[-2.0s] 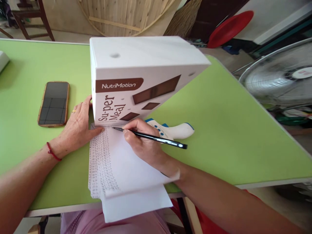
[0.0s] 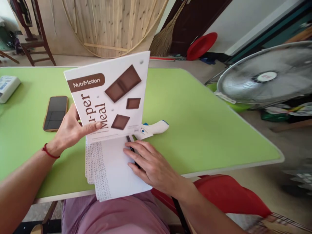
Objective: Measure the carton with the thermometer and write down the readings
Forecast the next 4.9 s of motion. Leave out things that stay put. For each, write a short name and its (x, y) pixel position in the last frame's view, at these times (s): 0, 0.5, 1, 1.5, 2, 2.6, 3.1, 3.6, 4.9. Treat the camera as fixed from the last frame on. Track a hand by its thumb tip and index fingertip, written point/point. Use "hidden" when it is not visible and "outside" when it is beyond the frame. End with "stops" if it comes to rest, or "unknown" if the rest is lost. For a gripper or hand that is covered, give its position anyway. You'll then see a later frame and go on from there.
white NutriMotion Super Meal carton: (110, 98) (116, 115) (115, 115) (119, 115) (119, 116) (119, 116) (117, 115) (118, 117) (104, 94)
black pen: (134, 153) (136, 162) (136, 162) (136, 162) (136, 162) (136, 162) (136, 162) (136, 162) (139, 149)
white and blue infrared thermometer: (151, 129) (152, 130) (147, 140) (137, 160) (136, 162) (136, 162) (140, 163) (159, 127) (149, 127)
left hand: (104, 126)/(95, 109) (107, 134)/(100, 112) (108, 133)/(99, 112) (109, 135)/(100, 114) (109, 136)/(100, 113) (110, 137)/(102, 113) (108, 137)/(102, 114) (107, 139)/(102, 114) (99, 120)/(86, 98)
right hand: (130, 160)/(122, 151) (158, 134)/(143, 122) unknown

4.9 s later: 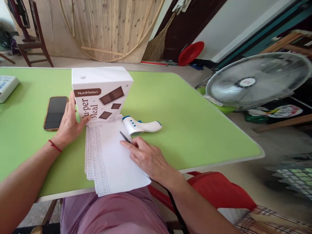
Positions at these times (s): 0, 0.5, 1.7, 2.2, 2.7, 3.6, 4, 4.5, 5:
white NutriMotion Super Meal carton: (100, 95) (107, 91) stops
black pen: (133, 146) (127, 130) (126, 129) (126, 130) (126, 130) (128, 129) stops
left hand: (96, 119)/(83, 98) (115, 194)/(126, 152) (119, 198)/(127, 152) (119, 197)/(127, 153) stops
right hand: (135, 149)/(120, 142) (124, 140)/(118, 128) (111, 131)/(111, 134) (111, 132)/(111, 134) (110, 131)/(112, 134) (111, 130)/(113, 133) (113, 129)/(115, 133) stops

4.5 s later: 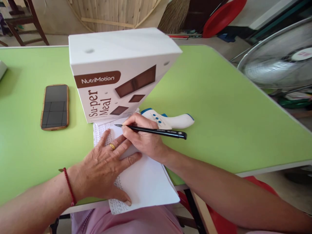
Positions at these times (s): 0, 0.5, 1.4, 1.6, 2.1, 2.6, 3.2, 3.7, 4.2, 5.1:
white NutriMotion Super Meal carton: (117, 74) (117, 74) (117, 74) (117, 74) (117, 74) (108, 86) (117, 114) (119, 113) stops
black pen: (152, 131) (152, 130) (158, 134) (174, 165) (143, 161) (148, 160) (154, 172) stops
white and blue infrared thermometer: (167, 120) (167, 120) (167, 120) (167, 120) (167, 120) (167, 120) (167, 120) (167, 116) (156, 188) (146, 185)
left hand: (132, 204)/(142, 153) (130, 203)/(142, 153) (128, 201)/(140, 153) (129, 198)/(138, 152) (105, 117)/(77, 94) (100, 111)/(81, 89) (96, 127)/(96, 99) (105, 133)/(107, 108) (104, 134)/(107, 108) (106, 135)/(109, 105)
right hand: (124, 125)/(127, 131) (125, 125)/(126, 130) (126, 123)/(125, 125) (134, 131)/(126, 133) (138, 149)/(129, 137) (140, 150)/(132, 140) (146, 148)/(139, 144) (165, 126)/(165, 112) (130, 185)/(124, 172) (120, 179)/(126, 180)

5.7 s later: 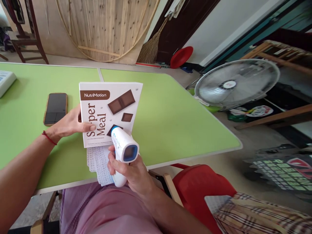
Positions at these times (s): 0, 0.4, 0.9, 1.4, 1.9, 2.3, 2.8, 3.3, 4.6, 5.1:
white NutriMotion Super Meal carton: (109, 114) (106, 112) (108, 113) (104, 95) (102, 90) (107, 89) stops
black pen: (130, 152) (130, 152) (130, 152) (128, 143) (129, 138) (135, 137) (129, 125) stops
white and blue infrared thermometer: (123, 153) (148, 121) (140, 127) (139, 122) stops
left hand: (99, 130)/(103, 110) (96, 133)/(103, 113) (94, 131)/(97, 117) (95, 117)/(86, 97) (94, 113)/(85, 94) (97, 124)/(88, 97) (99, 130)/(90, 100) (99, 130)/(91, 101) (99, 130)/(89, 97) (99, 130)/(89, 97)
right hand: (108, 162)/(108, 155) (144, 133)/(141, 120) (139, 133)/(129, 123) (125, 141)/(121, 138) (129, 141)/(117, 136) (121, 139)/(117, 125) (112, 129)/(112, 128) (108, 128)/(109, 130) stops

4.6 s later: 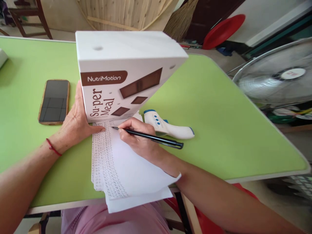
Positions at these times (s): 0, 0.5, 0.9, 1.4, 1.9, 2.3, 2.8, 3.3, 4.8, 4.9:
white NutriMotion Super Meal carton: (124, 75) (124, 75) (124, 75) (124, 75) (124, 75) (124, 75) (124, 75) (124, 75) (119, 109) (119, 109)
black pen: (148, 136) (150, 135) (149, 136) (151, 135) (153, 136) (149, 135) (151, 135) (142, 154) stops
white and blue infrared thermometer: (167, 127) (167, 127) (167, 127) (167, 127) (167, 127) (167, 127) (167, 127) (167, 127) (158, 124) (158, 124)
left hand: (106, 129)/(96, 86) (106, 129)/(96, 86) (105, 129)/(95, 85) (105, 129)/(96, 87) (104, 128)/(94, 86) (104, 129)/(96, 86) (103, 129)/(95, 87) (100, 127)/(91, 82) (106, 135)/(104, 99) (106, 135)/(104, 101)
right hand: (119, 129)/(119, 131) (119, 128)/(120, 130) (120, 128)/(120, 131) (123, 127)/(123, 130) (123, 127)/(124, 131) (121, 127)/(121, 130) (122, 127)/(121, 130) (147, 140)/(130, 139) (160, 132)/(151, 116) (160, 132)/(154, 117)

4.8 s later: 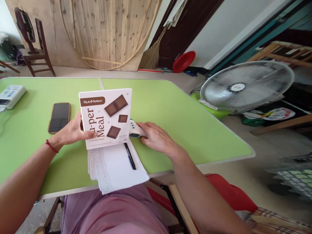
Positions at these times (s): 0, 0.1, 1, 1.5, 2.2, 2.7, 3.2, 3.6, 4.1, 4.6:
white NutriMotion Super Meal carton: (106, 118) (106, 118) (108, 118) (108, 118) (109, 118) (108, 119) (107, 120) (109, 117) (105, 107) (103, 102)
black pen: (130, 155) (130, 155) (130, 155) (130, 155) (130, 155) (130, 155) (130, 155) (130, 155) (130, 149) (129, 143)
white and blue infrared thermometer: (139, 130) (139, 130) (122, 153) (122, 153) (122, 153) (123, 153) (143, 128) (139, 127) stops
left hand: (99, 136)/(97, 113) (99, 136)/(97, 115) (100, 137)/(99, 121) (99, 137)/(98, 119) (100, 137)/(99, 120) (100, 137)/(98, 120) (100, 138)/(99, 119) (101, 137)/(97, 115) (99, 130)/(91, 110) (97, 121)/(90, 104)
right hand: (143, 137)/(135, 125) (143, 136)/(137, 126) (111, 160)/(112, 160) (111, 158)/(112, 158) (111, 160)/(112, 160) (111, 160)/(110, 154) (142, 137)/(139, 126) (137, 132)/(129, 124) (127, 145)/(129, 144) (130, 144)/(120, 141)

